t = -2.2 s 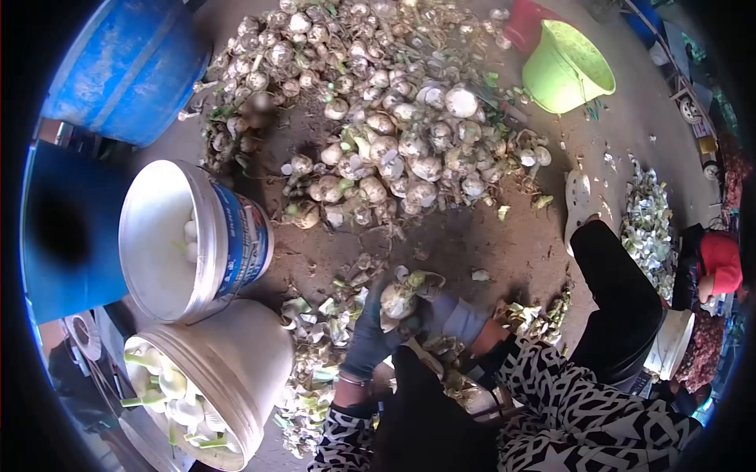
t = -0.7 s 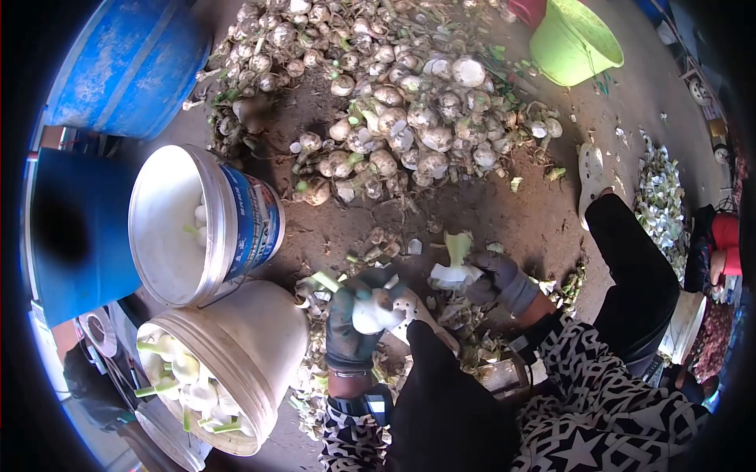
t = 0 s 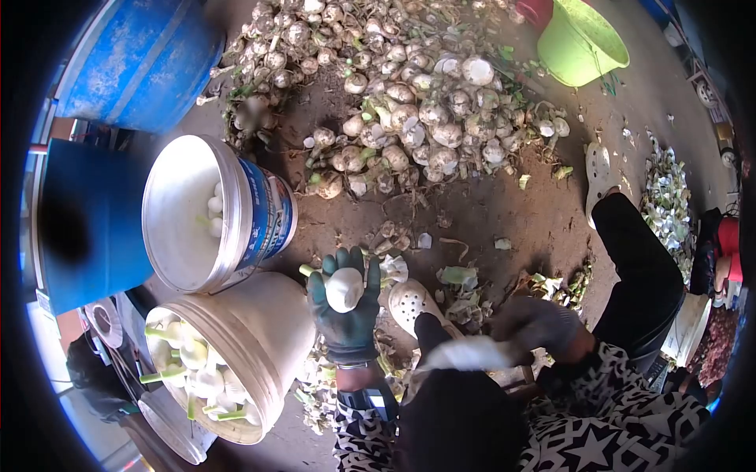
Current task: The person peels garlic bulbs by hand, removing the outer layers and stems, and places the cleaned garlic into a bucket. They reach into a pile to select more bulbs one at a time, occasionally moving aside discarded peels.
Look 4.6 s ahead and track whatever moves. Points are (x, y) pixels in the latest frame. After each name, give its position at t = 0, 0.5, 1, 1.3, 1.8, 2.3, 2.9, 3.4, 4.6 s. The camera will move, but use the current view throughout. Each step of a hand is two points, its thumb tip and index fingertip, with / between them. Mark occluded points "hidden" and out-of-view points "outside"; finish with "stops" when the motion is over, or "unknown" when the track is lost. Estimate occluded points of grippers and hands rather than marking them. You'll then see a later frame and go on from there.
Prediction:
garlic bulb: hidden (443, 165) (440, 178) (434, 180) (416, 231) (402, 279) (403, 294) (248, 373) hidden
garlic bulb: hidden hidden hidden hidden hidden (438, 198) (438, 198) (438, 198) (399, 279)
left hand: (311, 278)/(324, 264) (192, 382)/(150, 383) (426, 218)/(406, 185) (441, 207)/(419, 179) (428, 246)/(402, 210) (380, 253)/(383, 239) (371, 287)/(392, 270) (244, 364)/(225, 352) (410, 285)/(404, 271)
right hand: (504, 347)/(497, 346) (444, 184)/(459, 152) (446, 187)/(451, 185) (431, 169)/(443, 169) (426, 218)/(423, 217) (423, 268)/(404, 270) (484, 321)/(485, 316) (462, 247)/(460, 233) (418, 258)/(412, 252)

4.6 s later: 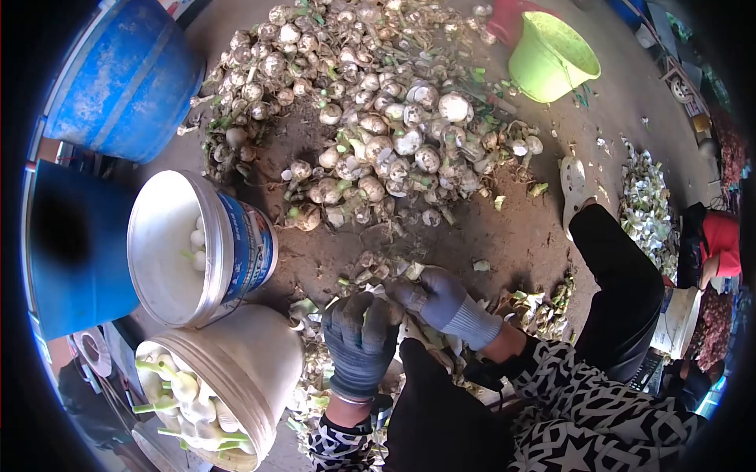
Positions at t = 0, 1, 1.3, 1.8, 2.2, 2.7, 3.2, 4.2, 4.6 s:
garlic bulb: (378, 309) (378, 305) (384, 313) (330, 297) (265, 281) hidden hidden hidden hidden
garlic bulb: hidden hidden hidden hidden hidden (415, 234) (394, 285) (347, 309) (277, 351)
left hand: (388, 315)/(381, 304) (379, 311)/(373, 290) (356, 300)/(374, 292) (305, 292)/(315, 277) (242, 290)/(256, 264) (404, 278)/(383, 229) (419, 295)/(379, 262) (316, 290)/(336, 284) (271, 339)/(249, 324)
right hand: (394, 289)/(389, 283) (400, 298)/(370, 273) (436, 296)/(415, 290) (471, 354)/(459, 341) (407, 318)/(395, 312) (443, 235)/(437, 239) (408, 276)/(401, 267) (470, 337)/(466, 341) (493, 289)/(502, 272)

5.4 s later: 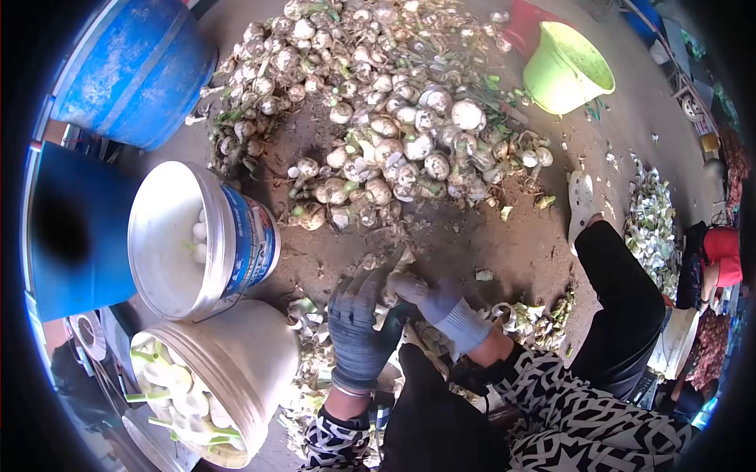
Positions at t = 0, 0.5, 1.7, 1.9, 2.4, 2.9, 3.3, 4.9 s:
garlic bulb: (387, 291) (376, 324) (169, 265) (185, 220) hidden hidden hidden hidden
garlic bulb: hidden hidden hidden hidden (395, 294) (394, 302) (392, 324) (392, 317)
left hand: (402, 304)/(381, 271) (372, 300)/(364, 282) (176, 298)/(202, 250) (279, 281)/(301, 259) (403, 315)/(391, 278) (400, 319)/(385, 283) (394, 317)/(386, 298) (376, 330)/(375, 316)
right hand: (396, 282)/(390, 274) (388, 318)/(387, 324) (411, 265)/(410, 246) (397, 229)/(405, 205) (429, 281)/(423, 276) (404, 302)/(403, 293) (422, 328)/(407, 331) (393, 340)/(388, 290)

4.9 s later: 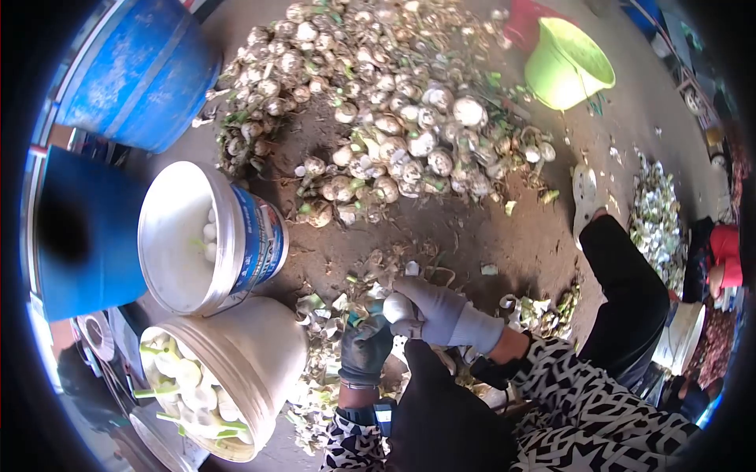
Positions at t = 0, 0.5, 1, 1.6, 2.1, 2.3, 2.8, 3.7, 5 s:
garlic bulb: (398, 309) (244, 279) hidden hidden hidden hidden hidden hidden hidden
garlic bulb: (318, 214) (314, 229) (311, 243) (346, 306) (374, 326) (359, 329) (331, 308) hidden hidden
garlic bulb: hidden hidden hidden hidden hidden hidden hidden (374, 271) (358, 330)
left hand: (383, 323)/(382, 309) (353, 362)/(341, 367) (331, 302)/(285, 281) (339, 312)/(353, 289) (366, 315)/(370, 299) (337, 314)/(350, 302) (299, 303)/(314, 291) (389, 302)/(354, 248) (326, 320)/(345, 310)
right hand: (399, 331)/(393, 281) (281, 289)/(273, 223) (314, 234)/(315, 223) (376, 299)/(373, 290) (391, 305)/(372, 305) (445, 278)/(426, 285) (490, 326)/(489, 309) (400, 243)/(390, 234) (443, 306)/(433, 321)

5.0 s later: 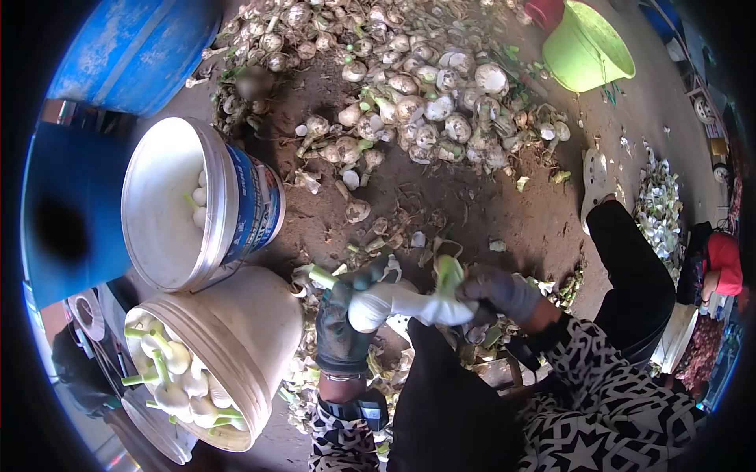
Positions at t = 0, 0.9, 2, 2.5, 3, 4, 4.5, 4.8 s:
garlic bulb: (369, 309) (177, 372) hidden hidden hidden hidden hidden hidden
garlic bulb: (357, 210) hidden (382, 291) (375, 306) (345, 296) hidden hidden hidden
garlic bulb: hidden hidden hidden hidden hidden hidden (402, 234) (401, 254)
left hand: (333, 298)/(355, 286) (227, 386)/(194, 352) (350, 271)/(361, 264) (352, 295)/(371, 282) (318, 280)/(337, 262) (167, 388)/(113, 398) (419, 262)/(389, 216) (420, 269)/(378, 229)
right hand: (463, 284)/(448, 299) (357, 227)/(344, 210) (400, 273)/(393, 278) (432, 253)/(423, 263) (422, 312)/(415, 273) (463, 182)/(466, 156) (455, 195)/(445, 198) (406, 242)/(415, 232)

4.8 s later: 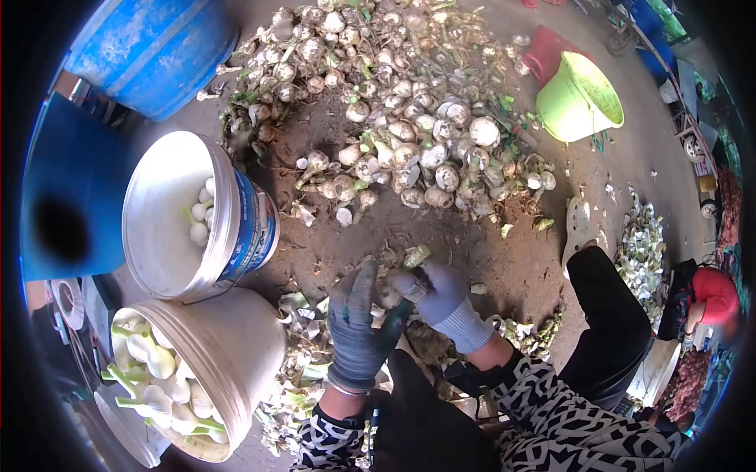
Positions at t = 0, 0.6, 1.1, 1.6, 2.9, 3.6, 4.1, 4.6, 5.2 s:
garlic bulb: (389, 290) (372, 305) (352, 308) (368, 297) hidden hidden hidden hidden hidden
garlic bulb: hidden hidden hidden hidden (388, 291) (382, 330) (270, 376) (143, 404) hidden
garlic bulb: hidden hidden hidden hidden (433, 239) (433, 239) (433, 239) (398, 260) (273, 357)
left hand: (405, 305)/(371, 266) (342, 301)/(359, 277) (325, 285)/(353, 278) (339, 282)/(358, 274) (379, 300)/(395, 275) (369, 321)/(372, 303) (346, 314)/(337, 295) (172, 405)/(104, 394) (354, 348)/(326, 293)
right hand: (394, 280)/(403, 271) (397, 297)/(380, 300) (472, 335)/(451, 329) (383, 323)/(397, 287) (420, 286)/(412, 289) (432, 308)/(410, 308) (486, 356)/(486, 333) (411, 246)/(420, 240) (382, 309)/(373, 304)

